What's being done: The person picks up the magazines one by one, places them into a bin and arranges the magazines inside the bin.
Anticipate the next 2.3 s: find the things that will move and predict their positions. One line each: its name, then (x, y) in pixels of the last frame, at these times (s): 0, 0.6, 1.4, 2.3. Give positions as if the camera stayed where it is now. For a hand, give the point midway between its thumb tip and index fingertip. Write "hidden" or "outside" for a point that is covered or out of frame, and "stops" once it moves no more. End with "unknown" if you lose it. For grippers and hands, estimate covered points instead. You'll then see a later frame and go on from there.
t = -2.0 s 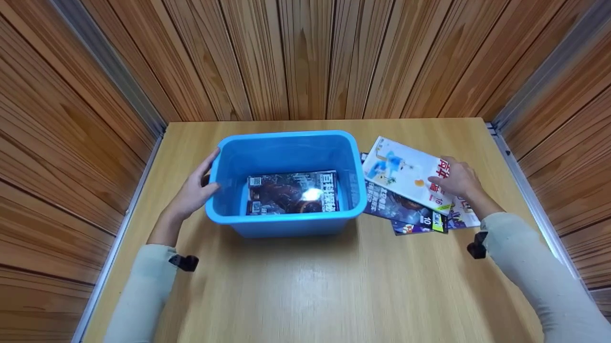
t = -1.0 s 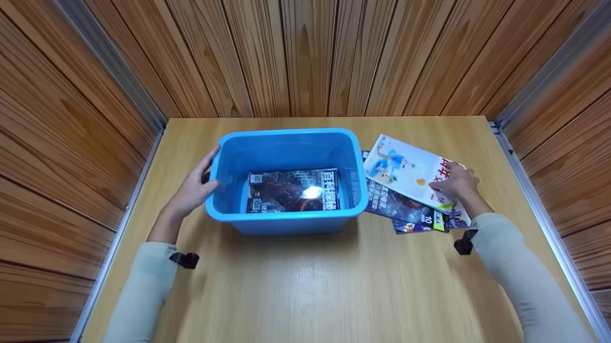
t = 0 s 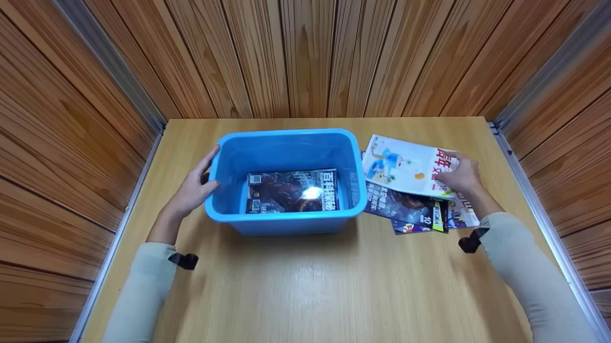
white magazine with red title: (411, 167) (408, 165) (407, 160) (408, 151)
right hand: (446, 164) (445, 165) (440, 154) (439, 149)

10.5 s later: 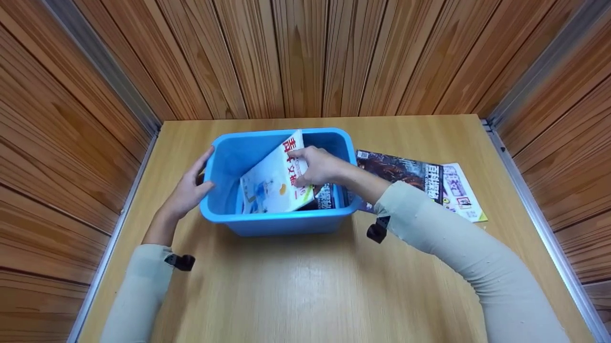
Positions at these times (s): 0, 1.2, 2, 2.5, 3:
white magazine with red title: (278, 179) (285, 193) stops
right hand: (293, 170) (312, 178) (312, 168) (328, 152) (357, 145)

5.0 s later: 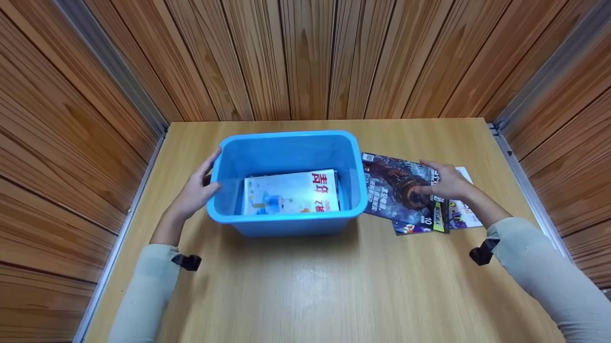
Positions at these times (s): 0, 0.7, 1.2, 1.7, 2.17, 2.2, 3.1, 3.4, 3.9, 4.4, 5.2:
dark sci-fi cover magazine: (406, 191) (406, 191) (405, 191) (406, 191) (401, 193) (400, 192) (402, 190) (404, 187) (404, 182) (405, 173) (410, 163)
right hand: (422, 176) (429, 187) (428, 192) (428, 191) (428, 190) (429, 190) (431, 186) (435, 181) (430, 173) (432, 163) (439, 156)

